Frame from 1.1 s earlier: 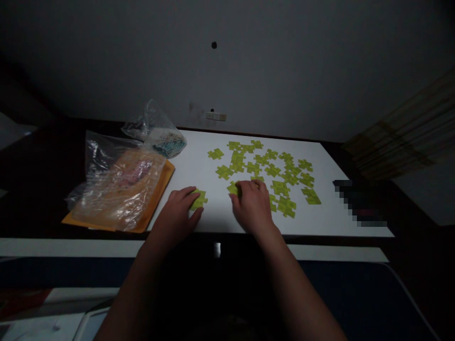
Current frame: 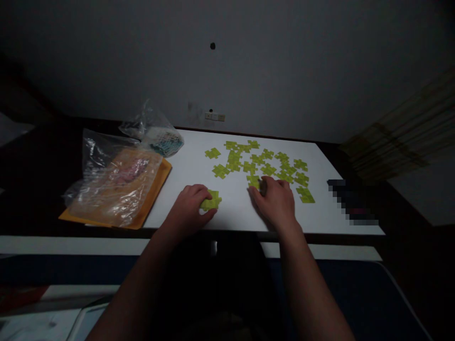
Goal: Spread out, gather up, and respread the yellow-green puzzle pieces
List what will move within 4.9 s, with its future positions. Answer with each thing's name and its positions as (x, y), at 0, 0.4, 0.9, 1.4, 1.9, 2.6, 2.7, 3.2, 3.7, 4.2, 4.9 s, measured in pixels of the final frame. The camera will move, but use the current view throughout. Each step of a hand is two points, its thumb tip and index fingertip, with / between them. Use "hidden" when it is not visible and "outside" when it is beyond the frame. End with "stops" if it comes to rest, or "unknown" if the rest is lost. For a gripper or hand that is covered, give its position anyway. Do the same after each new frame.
stack of yellow-green puzzle pieces: (211, 200) (216, 203) (217, 202) (233, 205) (232, 207) (234, 205) (233, 206) (233, 208) (233, 210) (232, 207) (229, 207)
yellow-green puzzle piece: (254, 181) (238, 192) hidden hidden hidden hidden hidden hidden hidden hidden hidden
yellow-green puzzle piece: hidden hidden hidden (263, 201) (239, 204) hidden hidden hidden hidden hidden hidden
yellow-green puzzle piece: (283, 205) (283, 205) (283, 205) (283, 205) (283, 205) (257, 201) (252, 201) stops
yellow-green puzzle piece: (276, 186) (276, 186) (276, 186) (276, 186) (276, 186) (276, 186) (276, 186) (273, 195) (237, 208) hidden hidden
yellow-green puzzle piece: (305, 195) (305, 195) (305, 195) (305, 195) (305, 195) (305, 195) (305, 195) (305, 195) (305, 195) (300, 198) (243, 194)
left hand: (212, 209)/(211, 202) (220, 214)/(215, 196) (220, 212)/(218, 198) (236, 215)/(232, 201) (235, 215)/(234, 202) (235, 215)/(235, 200) (234, 215)/(234, 200) (235, 216)/(233, 198) (236, 216)/(236, 202) (234, 214)/(231, 204) (235, 214)/(229, 192)
right hand: (254, 188)/(260, 180) (244, 190)/(242, 180) (250, 203)/(246, 192) (262, 199)/(260, 188) (251, 204)/(245, 204) (267, 212)/(261, 203) (268, 202)/(261, 192) (268, 195)/(266, 191) (258, 193)/(255, 190) (300, 202)/(301, 194) (241, 197)/(238, 200)

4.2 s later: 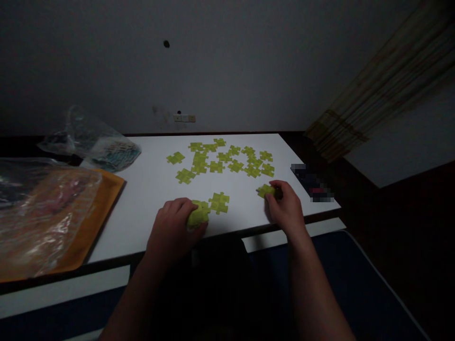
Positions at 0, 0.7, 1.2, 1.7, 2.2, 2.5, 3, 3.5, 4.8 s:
stack of yellow-green puzzle pieces: (198, 214) (195, 216) (200, 212) (175, 210) (168, 212) (173, 210) (173, 210) (163, 215) (171, 210)
yellow-green puzzle piece: (266, 190) (207, 198) hidden hidden hidden hidden hidden hidden hidden
yellow-green puzzle piece: (267, 170) (267, 170) (267, 179) (266, 189) (173, 201) hidden hidden hidden hidden
yellow-green puzzle piece: (199, 168) (199, 168) (199, 168) (199, 168) (199, 168) (197, 168) (183, 178) (161, 200) hidden
yellow-green puzzle piece: (186, 175) (186, 175) (186, 175) (186, 175) (186, 175) (186, 175) (186, 175) (186, 175) (180, 205)
left hand: (201, 221)/(197, 211) (202, 221)/(192, 199) (201, 223)/(197, 211) (178, 219)/(172, 211) (172, 219)/(167, 204) (175, 220)/(169, 210) (176, 220)/(167, 209) (170, 216)/(149, 194) (174, 218)/(165, 209)
right hand: (264, 194)/(265, 186) (203, 202)/(202, 206) (249, 178)/(251, 168) (267, 192)/(269, 186) (171, 198)/(169, 198) (198, 173)/(199, 166) (185, 177)/(186, 173) (165, 202)/(164, 192) (173, 192)/(172, 189)

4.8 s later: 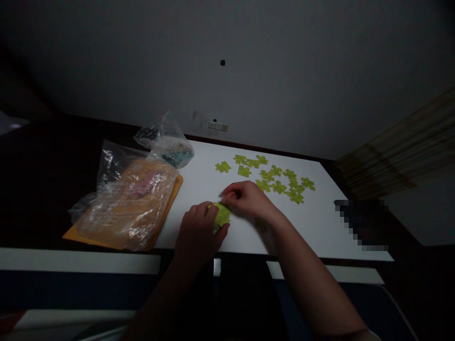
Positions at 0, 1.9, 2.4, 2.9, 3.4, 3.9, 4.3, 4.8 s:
yellow-green puzzle piece: (223, 167) (223, 173) hidden hidden hidden (223, 210) hidden hidden
yellow-green puzzle piece: (240, 159) (240, 159) (240, 159) (240, 159) (240, 159) (240, 159) (238, 159) (229, 175)
right hand: (225, 198)/(222, 195) (224, 179)/(219, 169) (239, 198)/(234, 190) (254, 198)/(239, 191) (256, 195)/(246, 191) (221, 208)/(220, 208) (244, 164)/(239, 156) (234, 177)/(228, 172)

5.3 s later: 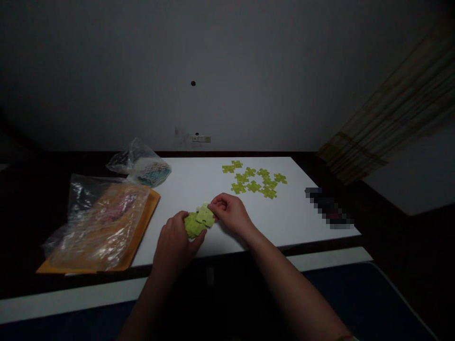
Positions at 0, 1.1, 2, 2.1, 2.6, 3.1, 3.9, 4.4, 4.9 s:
yellow-green puzzle piece: hidden hidden (239, 218) (238, 214) (220, 180) (210, 179) stops
yellow-green puzzle piece: (228, 169) (202, 198) hidden hidden hidden hidden hidden hidden hidden
yellow-green puzzle piece: (238, 188) (238, 188) (238, 188) (238, 188) (235, 180) (219, 171) stops
yellow-green puzzle piece: (254, 187) (254, 187) (254, 187) (254, 187) (254, 187) (254, 191) (244, 187) stops
yellow-green puzzle piece: (269, 192) (269, 192) (269, 192) (269, 192) (269, 192) (267, 195) (263, 201) (197, 218) hidden
right hand: (207, 206)/(208, 207) (199, 196)/(201, 182) (228, 239)/(227, 225) (230, 244)/(231, 222) (214, 203)/(216, 184) (247, 211)/(250, 196) (271, 206)/(261, 197) (199, 211)/(196, 214) (225, 204)/(224, 193)

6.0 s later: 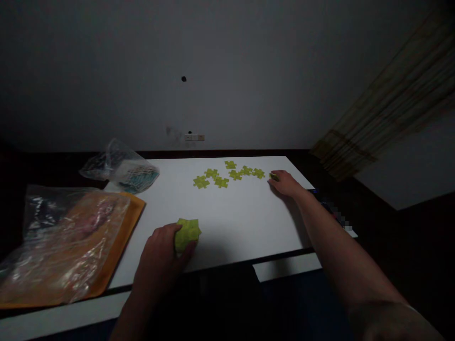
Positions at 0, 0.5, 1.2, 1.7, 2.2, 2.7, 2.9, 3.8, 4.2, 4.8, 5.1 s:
yellow-green puzzle piece: (201, 182) (201, 182) (201, 182) (201, 182) (201, 182) (201, 182) (201, 182) (201, 182) (198, 181) (213, 165) (209, 178)
yellow-green puzzle piece: (230, 165) (230, 165) (230, 164) (198, 204) (186, 232) hidden hidden hidden hidden hidden hidden
yellow-green puzzle piece: (222, 182) (222, 182) (222, 182) (222, 182) (222, 182) (219, 181) (218, 187) (221, 192) stops
right hand: (271, 180)/(269, 174) (274, 186)/(274, 179) (229, 171)/(225, 162) (201, 198)/(197, 197) (185, 229)/(178, 229) (218, 192)/(218, 183) (220, 193)/(219, 188) (219, 195)/(220, 187) (202, 187)/(196, 180) (214, 164)/(210, 157) (210, 183)/(205, 175)

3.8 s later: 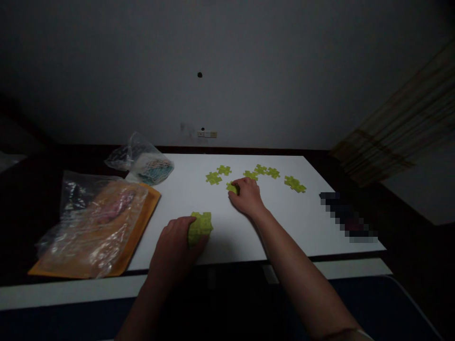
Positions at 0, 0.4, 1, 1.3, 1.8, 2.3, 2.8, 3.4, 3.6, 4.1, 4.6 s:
yellow-green puzzle piece: (213, 178) (210, 177) (225, 162) (220, 174) (233, 186) (227, 194) (226, 198) (239, 172) (242, 172) (238, 177) (241, 174)
right hand: (231, 192)/(232, 184) (214, 183)/(208, 175) (227, 160)/(223, 153) (222, 180)/(218, 171) (232, 189)/(229, 180) (229, 196)/(227, 189) (223, 207)/(217, 195) (242, 179)/(236, 167) (245, 177)/(241, 170) (237, 182)/(234, 175) (242, 178)/(239, 176)

